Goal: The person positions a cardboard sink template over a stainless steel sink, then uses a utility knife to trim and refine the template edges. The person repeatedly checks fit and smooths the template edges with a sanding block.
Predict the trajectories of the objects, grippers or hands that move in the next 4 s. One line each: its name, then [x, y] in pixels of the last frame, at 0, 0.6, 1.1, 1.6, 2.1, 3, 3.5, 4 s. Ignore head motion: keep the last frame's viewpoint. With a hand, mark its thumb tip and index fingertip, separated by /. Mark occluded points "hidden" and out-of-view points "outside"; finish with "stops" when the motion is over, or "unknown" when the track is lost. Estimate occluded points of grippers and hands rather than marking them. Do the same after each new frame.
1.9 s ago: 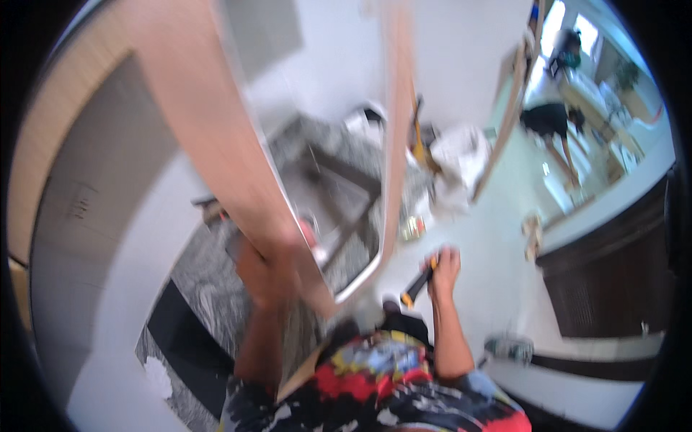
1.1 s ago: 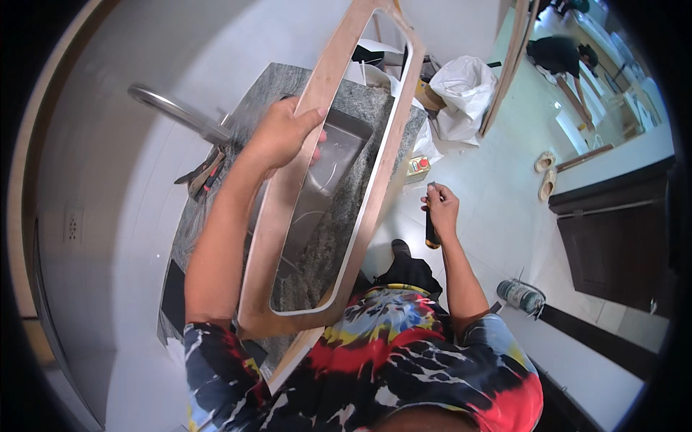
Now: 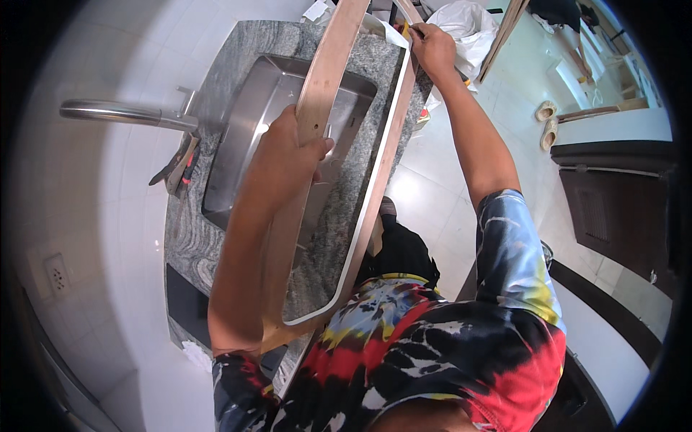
wooden sink template frame: [341, 157] [344, 160] [341, 158] [335, 174] [333, 168] [332, 168] [334, 154] [348, 154]
black and yellow utility knife: [435, 52] [426, 127] [430, 117] [405, 197] [417, 179] [399, 246] [383, 303] [369, 299]
left hand: [328, 144]/[313, 125] [319, 137]/[310, 126] [320, 136]/[310, 126] [314, 129]/[302, 122] [309, 125]/[299, 121] [303, 129]/[294, 126] [297, 132]/[291, 128] [307, 144]/[300, 127]
right hand: [409, 31]/[412, 28] [398, 103]/[394, 100] [402, 91]/[398, 85] [377, 185]/[371, 181] [380, 157]/[374, 154] [363, 242]/[358, 239] [383, 257]/[382, 261] [339, 271]/[350, 253]

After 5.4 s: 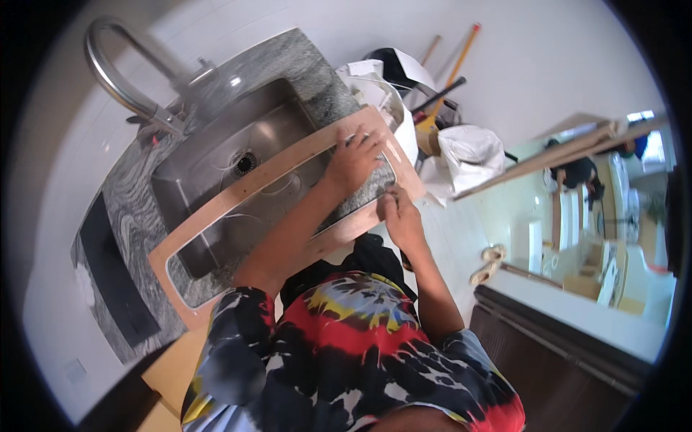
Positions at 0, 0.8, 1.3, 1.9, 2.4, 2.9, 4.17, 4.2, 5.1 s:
wooden sink template frame: [287, 211] [261, 213] stops
black and yellow utility knife: [398, 240] [298, 59] [277, 54] stops
black sanding block: hidden hidden hidden [152, 135] [153, 138] [133, 132] [267, 362] [267, 362] [334, 247]
dark door with electronic lock: outside outside outside outside outside outside outside outside [125, 376]
left hand: [382, 165]/[383, 144] [310, 268]/[282, 257] [292, 285]/[287, 262] [262, 301]/[252, 281] [255, 298]/[247, 285] [238, 303]/[227, 298] outside outside [215, 351]/[212, 350]
right hand: [387, 198]/[389, 193] [259, 79]/[258, 78] [178, 164]/[173, 160] [164, 142]/[164, 139] [160, 138]/[151, 138] [128, 131]/[125, 127] [269, 362]/[264, 357] [269, 363]/[264, 359] [338, 255]/[317, 227]

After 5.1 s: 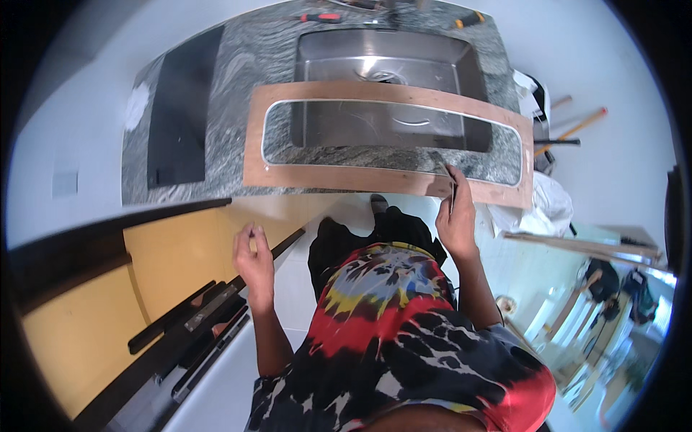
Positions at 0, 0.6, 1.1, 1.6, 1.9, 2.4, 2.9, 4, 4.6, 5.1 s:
black sanding block: [452, 192] [438, 161] [507, 174] [462, 167] [503, 172] [489, 172] [508, 180] [498, 173] [451, 177] [484, 174]
left hand: [260, 230]/[257, 228] [368, 186]/[378, 153] [356, 192]/[367, 158] [361, 186]/[371, 153] [359, 192]/[370, 160] [360, 191]/[369, 157] [366, 192]/[371, 159] [362, 193]/[369, 167] [350, 187]/[359, 163] [348, 188]/[358, 165]
right hand: [449, 202]/[450, 167] [413, 170]/[434, 158] [495, 169]/[509, 167] [448, 165]/[468, 161] [492, 168]/[504, 167] [475, 179]/[483, 168] [502, 189]/[509, 167] [492, 178]/[501, 170] [430, 179]/[448, 167] [468, 174]/[482, 163]

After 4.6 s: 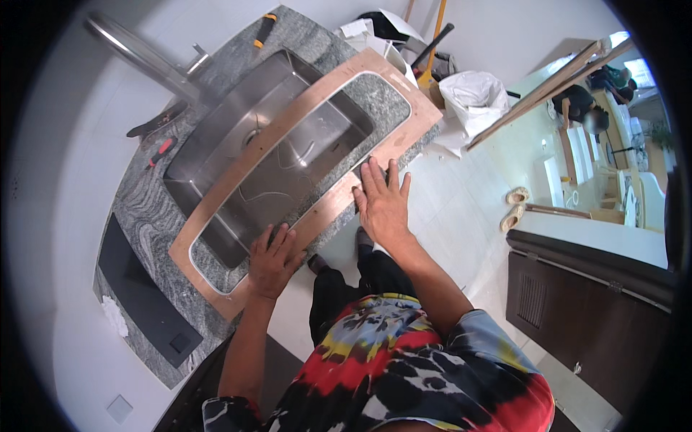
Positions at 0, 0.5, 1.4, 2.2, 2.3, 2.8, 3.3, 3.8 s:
black sanding block: [373, 173] [399, 144] [391, 151] [410, 156] [404, 151] [339, 224] [343, 219] [357, 201]
left hand: [301, 255]/[291, 232] [301, 256]/[292, 233] [307, 253]/[295, 229] [305, 265]/[297, 245] [302, 271]/[295, 253] stops
right hand: [358, 191]/[364, 168] [385, 157]/[389, 136] [380, 165]/[375, 145] [419, 165]/[404, 151] [412, 160]/[397, 146] [346, 240]/[331, 224] [347, 234]/[332, 217] [355, 219]/[344, 200]

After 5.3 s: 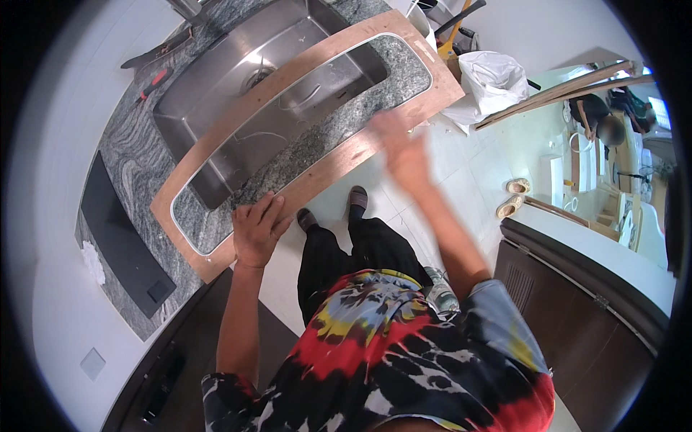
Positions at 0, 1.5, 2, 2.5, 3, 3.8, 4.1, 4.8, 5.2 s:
black sanding block: [386, 126] [298, 183] [252, 223] [245, 229] [239, 232] [378, 121] [264, 219] [417, 117] [342, 162]
left hand: [287, 221]/[280, 198] [248, 250]/[207, 217] [246, 246]/[202, 215] [247, 248]/[209, 218] [248, 249]/[207, 218] unknown
right hand: [383, 144]/[373, 123] [295, 196]/[283, 178] [261, 239]/[243, 219] [258, 243]/[242, 225] [247, 251]/[233, 233] [378, 131]/[376, 113] [271, 234]/[256, 217] [414, 128]/[414, 107] [340, 182]/[328, 158]

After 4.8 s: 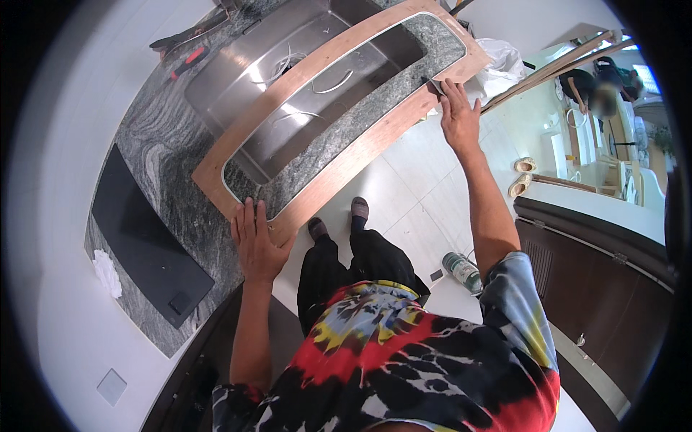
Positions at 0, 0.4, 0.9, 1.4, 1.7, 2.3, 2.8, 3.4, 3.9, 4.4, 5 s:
black sanding block: [447, 90] [385, 134] [370, 139] [290, 217] [390, 118] [505, 52] [494, 88] [474, 51] [432, 30] [463, 62] [445, 35]
left hand: [291, 232]/[261, 202] [288, 233]/[255, 205] [282, 236]/[251, 207] [287, 236]/[240, 204] [288, 235]/[243, 203] [288, 236]/[254, 205] [415, 126]/[380, 102] [417, 57]/[390, 49] [423, 59]/[393, 73] [423, 54]/[399, 71] [427, 52]/[405, 69]
right hand: [445, 99]/[442, 81] [385, 154]/[373, 131] [372, 153]/[362, 135] [308, 222]/[286, 210] [380, 135]/[372, 116] [506, 55]/[499, 56] [501, 87]/[495, 88] [469, 50]/[470, 46] [431, 47]/[437, 32] [451, 62]/[455, 45] [438, 41]/[447, 31]

